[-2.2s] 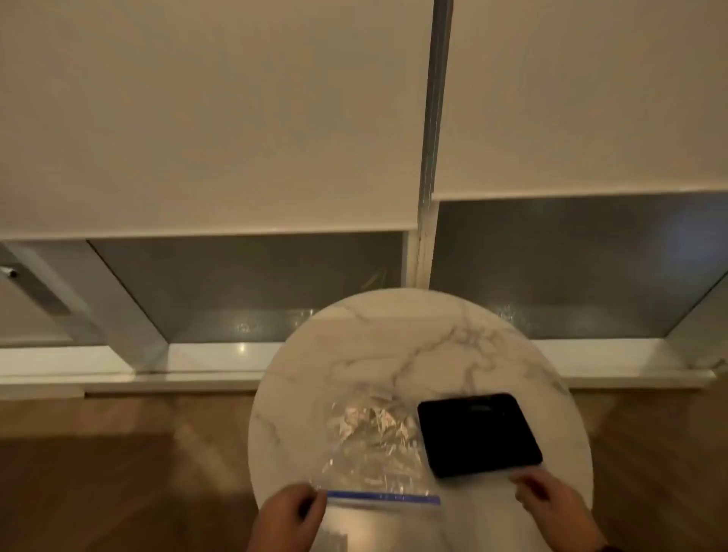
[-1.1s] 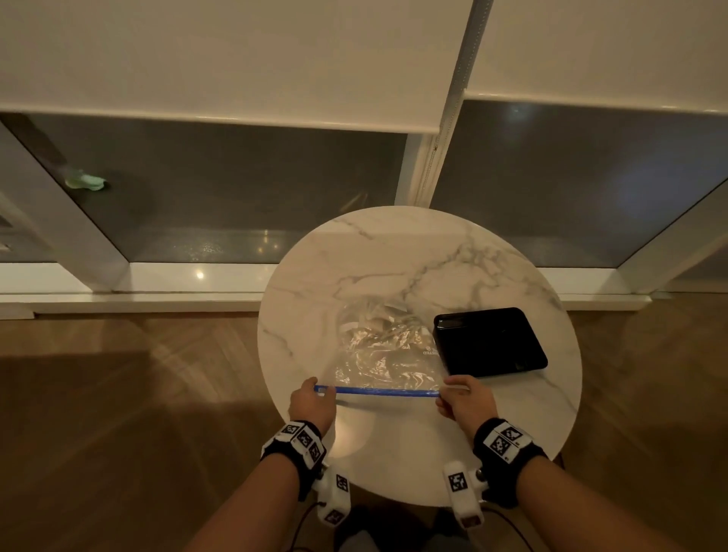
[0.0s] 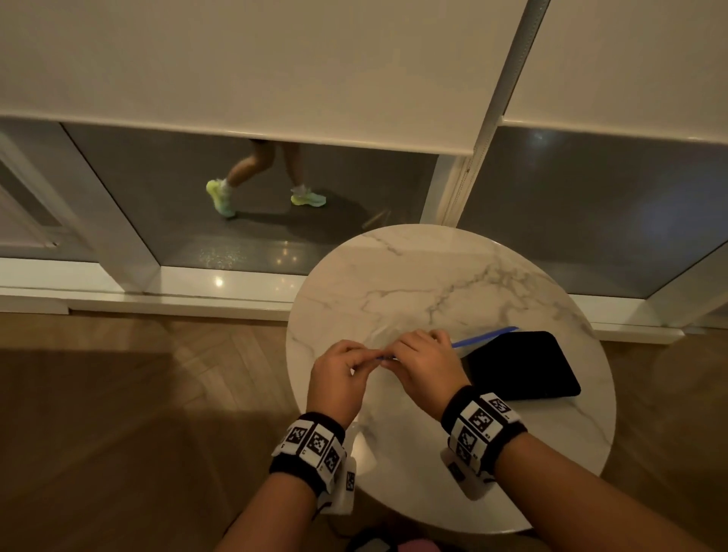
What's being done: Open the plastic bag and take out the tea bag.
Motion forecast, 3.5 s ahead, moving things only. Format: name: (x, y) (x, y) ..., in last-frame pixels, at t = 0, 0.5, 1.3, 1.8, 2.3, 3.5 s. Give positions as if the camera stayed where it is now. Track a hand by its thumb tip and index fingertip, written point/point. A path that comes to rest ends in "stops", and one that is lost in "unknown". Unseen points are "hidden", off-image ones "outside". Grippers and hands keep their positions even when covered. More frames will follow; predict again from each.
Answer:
clear plastic bag with blue zipper: (419, 336) (396, 347) (448, 345) (438, 336) (416, 371) (393, 360)
left hand: (378, 361)/(385, 352) (334, 338)/(339, 340) (449, 363)/(437, 358) (425, 366)/(435, 361) (389, 418)/(398, 392) (389, 424)/(386, 389)
right hand: (385, 361)/(390, 362) (457, 345)/(461, 346) (488, 330)/(484, 333) (462, 373)/(444, 368) (457, 375)/(446, 376) (410, 385)/(417, 365)

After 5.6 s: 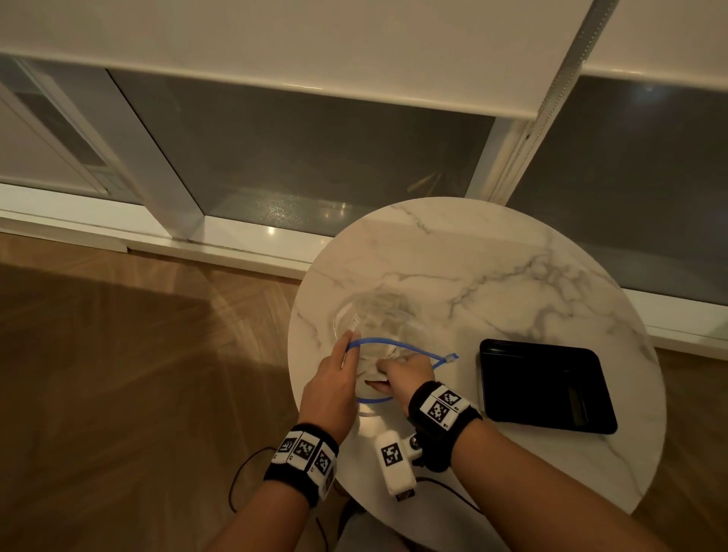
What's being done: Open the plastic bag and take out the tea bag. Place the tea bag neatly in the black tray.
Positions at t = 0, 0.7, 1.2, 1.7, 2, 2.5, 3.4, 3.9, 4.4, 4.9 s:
clear plastic bag with blue zipper: (381, 336) (386, 344) (387, 351) stops
bunch of white tea bags: (377, 370) (413, 404) (446, 425) (462, 409) (459, 402) (468, 398) (465, 392) stops
white tea bag: hidden hidden hidden hidden (505, 410) (538, 383) (498, 356) (491, 365) (491, 354) (489, 361)
left hand: (339, 387)/(357, 335) (379, 409)/(378, 421) (429, 378)/(470, 403) (474, 406)/(473, 391) (474, 396)/(470, 383) (478, 392)/(476, 383) (474, 386)/(468, 376) stops
right hand: (376, 369)/(378, 366) (426, 410)/(422, 404) (454, 423)/(453, 422) (484, 423)/(479, 399) (508, 412)/(500, 400) (547, 379)/(542, 377) (500, 364)/(499, 364) (495, 358)/(495, 356) (503, 358)/(502, 352) (496, 362)/(502, 356)

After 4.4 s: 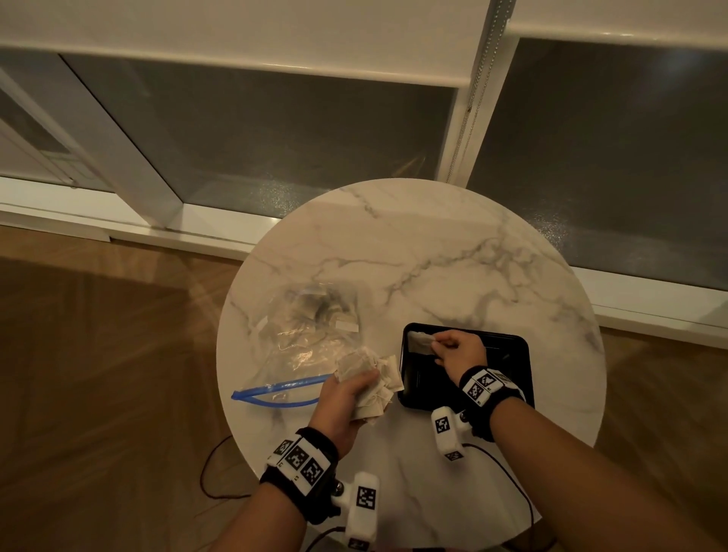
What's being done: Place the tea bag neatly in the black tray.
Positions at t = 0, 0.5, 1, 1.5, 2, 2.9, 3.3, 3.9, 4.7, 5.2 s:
bunch of white tea bags: (370, 381) (368, 384) (362, 393) (355, 398) (355, 402) (365, 397) (360, 399) (331, 402) (336, 397) (347, 392)
white tea bag: (421, 343) (421, 350) (413, 360) (413, 362) (410, 356) (411, 361) (406, 363) (405, 351) (404, 347) (404, 345)
left hand: (377, 374)/(377, 365) (376, 378)/(376, 366) (368, 386)/(371, 375) (361, 392)/(363, 383) (364, 394)/(365, 385) (372, 390)/(376, 380) (369, 389)/(373, 382) (338, 393)/(342, 384) (346, 389)/(347, 381) (358, 383)/(359, 374)
right hand: (434, 347)/(432, 341) (427, 351)/(436, 345) (414, 364)/(430, 354) (420, 366)/(419, 364) (421, 361)/(422, 357) (427, 370)/(432, 360) (403, 367)/(418, 368) (416, 359)/(415, 354) (414, 352)/(417, 351) (405, 349)/(405, 357)

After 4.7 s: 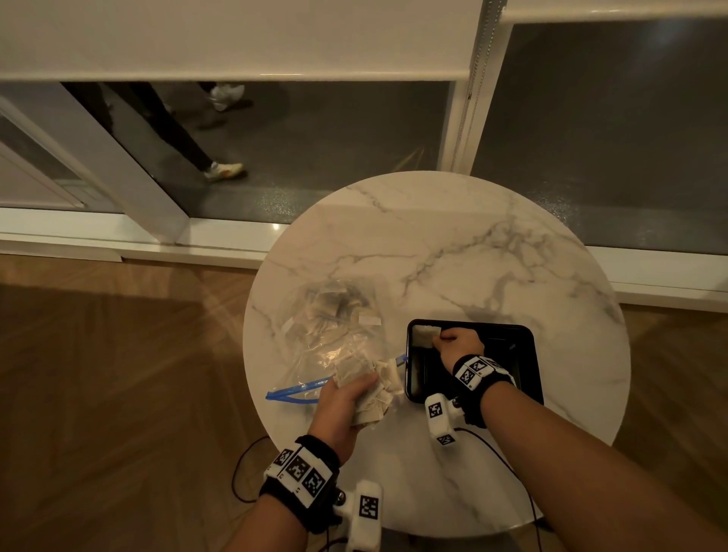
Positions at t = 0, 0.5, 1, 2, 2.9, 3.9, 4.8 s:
bunch of white tea bags: (367, 386) (378, 380) (389, 373) (387, 366) (396, 359) (398, 353) (391, 358)
white tea bag: hidden hidden (426, 357) (423, 338) (428, 345) (428, 345) hidden
left hand: (377, 377)/(376, 370) (388, 370)/(388, 362) (400, 368)/(404, 360) (400, 365)/(403, 356) (411, 357)/(412, 350) (410, 350)/(411, 345) (401, 353)/(405, 343)
right hand: (437, 339)/(439, 338) (429, 335)/(429, 343) (434, 361)/(431, 358) (425, 354)/(426, 346) (437, 357)/(439, 352) (440, 345)/(444, 344) (428, 341)/(427, 341)

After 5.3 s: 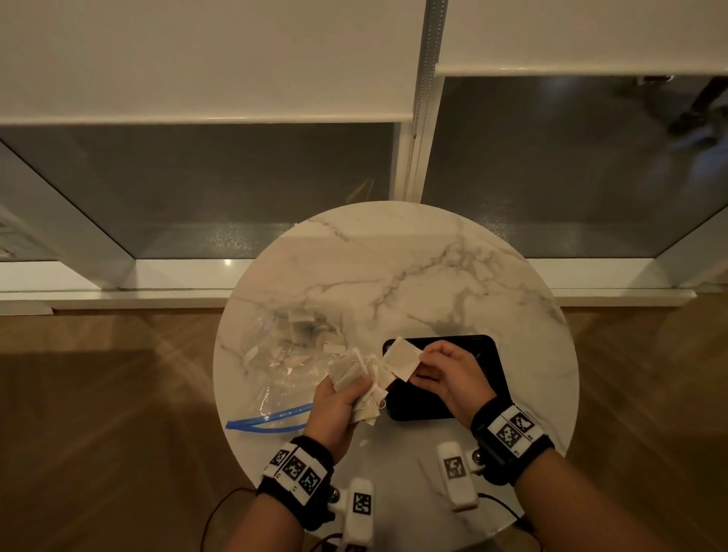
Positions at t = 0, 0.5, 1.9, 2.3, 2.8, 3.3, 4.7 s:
bunch of white tea bags: (358, 385) (363, 387) (322, 367) (328, 369) (330, 372) (330, 372) (363, 373)
white tea bag: (402, 359) (391, 379) (404, 374) (403, 375) (403, 375) (401, 369) hidden
left hand: (370, 379)/(371, 367) (378, 382)/(381, 373) (332, 360)/(334, 356) (339, 364)/(340, 357) (341, 365)/(342, 356) (340, 367)/(342, 357) (376, 370)/(379, 358)
right hand: (420, 355)/(421, 357) (397, 367)/(391, 357) (404, 379)/(407, 371) (405, 375)/(412, 366) (405, 370)/(411, 370) (409, 366)/(413, 363) (420, 353)/(420, 354)

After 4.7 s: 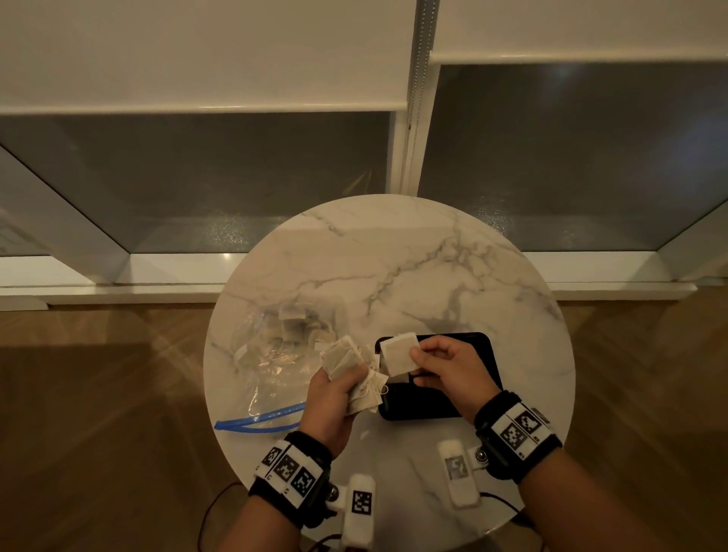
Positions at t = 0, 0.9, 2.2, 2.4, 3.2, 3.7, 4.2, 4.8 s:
bunch of white tea bags: (353, 373) (319, 381) (368, 396) (375, 400) (341, 432) (308, 451) (287, 462) (275, 444)
white tea bag: (399, 354) (397, 381) hidden hidden hidden hidden hidden (396, 376)
white tea bag: hidden hidden hidden hidden (364, 386) (343, 405) (334, 417) (409, 389)
left hand: (366, 371)/(369, 358) (327, 375)/(331, 365) (385, 396)/(380, 373) (392, 402)/(386, 373) (347, 403)/(351, 399) (322, 429)/(326, 423) (304, 437)/(310, 435) (283, 420)/(291, 418)
right hand: (412, 353)/(411, 353) (408, 386)/(407, 381) (379, 354)/(375, 356) (381, 365)/(383, 366) (378, 392)/(381, 385) (340, 402)/(347, 382) (340, 407)/(341, 408) (417, 395)/(418, 373)

